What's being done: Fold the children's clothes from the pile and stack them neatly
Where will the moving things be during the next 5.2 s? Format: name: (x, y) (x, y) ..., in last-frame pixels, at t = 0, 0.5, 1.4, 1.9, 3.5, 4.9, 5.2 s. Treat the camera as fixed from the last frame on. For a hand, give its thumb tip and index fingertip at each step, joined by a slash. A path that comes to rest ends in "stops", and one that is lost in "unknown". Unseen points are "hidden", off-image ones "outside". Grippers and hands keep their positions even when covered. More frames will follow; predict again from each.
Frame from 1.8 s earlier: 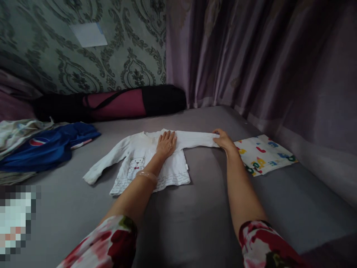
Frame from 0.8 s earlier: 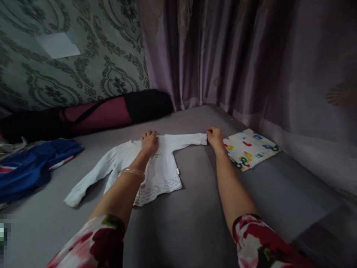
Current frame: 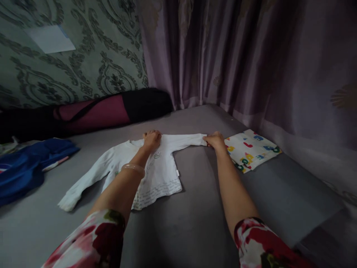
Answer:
left hand: (160, 136)/(160, 136) (161, 136)/(161, 136) (161, 135)/(160, 135) (170, 144)/(170, 138) (69, 183)/(69, 184) unknown
right hand: (204, 138)/(205, 141) (203, 136)/(204, 133) (206, 135)/(204, 134) (171, 145)/(170, 139) (145, 145)/(151, 137) (111, 156)/(117, 147) (111, 156)/(116, 147)

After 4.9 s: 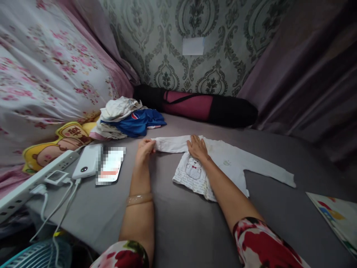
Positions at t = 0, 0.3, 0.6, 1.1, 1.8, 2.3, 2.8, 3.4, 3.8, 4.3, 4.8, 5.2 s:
right hand: (188, 142)/(191, 136) (188, 142)/(191, 136) (188, 141)/(191, 136) (187, 141)/(191, 136) (187, 142)/(189, 136) (188, 142)/(189, 136) (188, 142)/(189, 136) (209, 146)/(207, 139) (251, 179)/(246, 177) (243, 197)/(244, 186) (248, 198)/(246, 190) (215, 160)/(215, 151)

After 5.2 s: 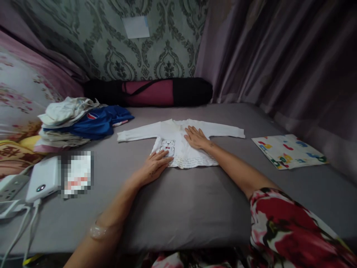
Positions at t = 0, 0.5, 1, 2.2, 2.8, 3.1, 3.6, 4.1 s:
left hand: (168, 164)/(174, 159) (169, 167)/(171, 165) (157, 156)/(160, 155) (153, 157)/(152, 155) (147, 146)/(149, 146) (153, 138)/(155, 136) (150, 133)/(153, 133) (148, 134)/(153, 134)
right hand: (185, 136)/(186, 129) (186, 139)/(186, 131) (189, 174)/(183, 160) (160, 138)/(164, 131) (149, 174)/(154, 160) (145, 164)/(147, 159) (151, 160)/(149, 161) (153, 145)/(154, 138)

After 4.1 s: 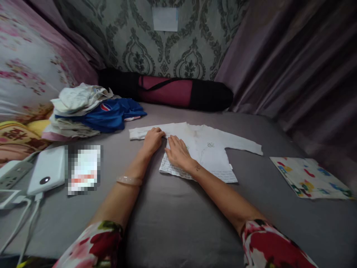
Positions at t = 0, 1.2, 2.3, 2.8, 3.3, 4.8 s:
white long-sleeved baby cardigan: (195, 150) (197, 152) (191, 151) (190, 151) (193, 153) (203, 153)
left hand: (161, 136)/(166, 136) (199, 175)/(194, 156) (193, 173)/(191, 157) (194, 174)/(193, 157) (207, 144)/(205, 144) (224, 147)/(219, 132)
right hand: (166, 149)/(168, 141) (210, 166)/(208, 153) (264, 146)/(259, 145) (250, 143)/(250, 141) (251, 140)/(252, 140) (247, 121)/(245, 119)

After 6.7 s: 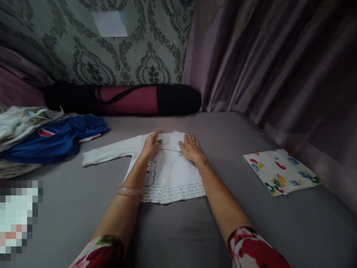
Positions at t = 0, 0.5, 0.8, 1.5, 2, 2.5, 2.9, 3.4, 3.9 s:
left hand: (161, 141)/(162, 132) (157, 143)/(161, 139) (148, 154)/(153, 144) (155, 166)/(154, 158) stops
right hand: (180, 142)/(185, 135) (180, 143)/(186, 135) (179, 140)/(185, 133) (172, 140)/(178, 133) (155, 148)/(158, 140) (147, 143)/(150, 135) (151, 140)/(153, 132) (157, 139)/(159, 133) (165, 138)/(170, 132)

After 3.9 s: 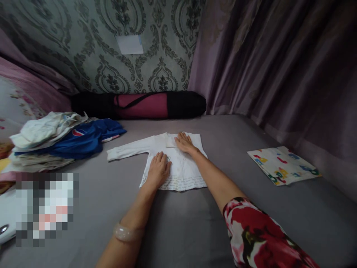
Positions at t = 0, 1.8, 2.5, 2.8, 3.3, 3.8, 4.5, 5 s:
left hand: (169, 162)/(168, 156) (164, 159)/(161, 152) (163, 155)/(158, 152) (164, 155)/(161, 152) (165, 157)/(162, 152) (166, 158)/(163, 153) (161, 158)/(160, 154) (153, 156)/(155, 155)
right hand: (176, 137)/(179, 133) (115, 151)/(114, 148) (168, 124)/(166, 122) (184, 136)/(182, 135) (189, 141)/(188, 138) (157, 134)/(157, 137) (156, 134)/(156, 134) (151, 144)/(152, 137)

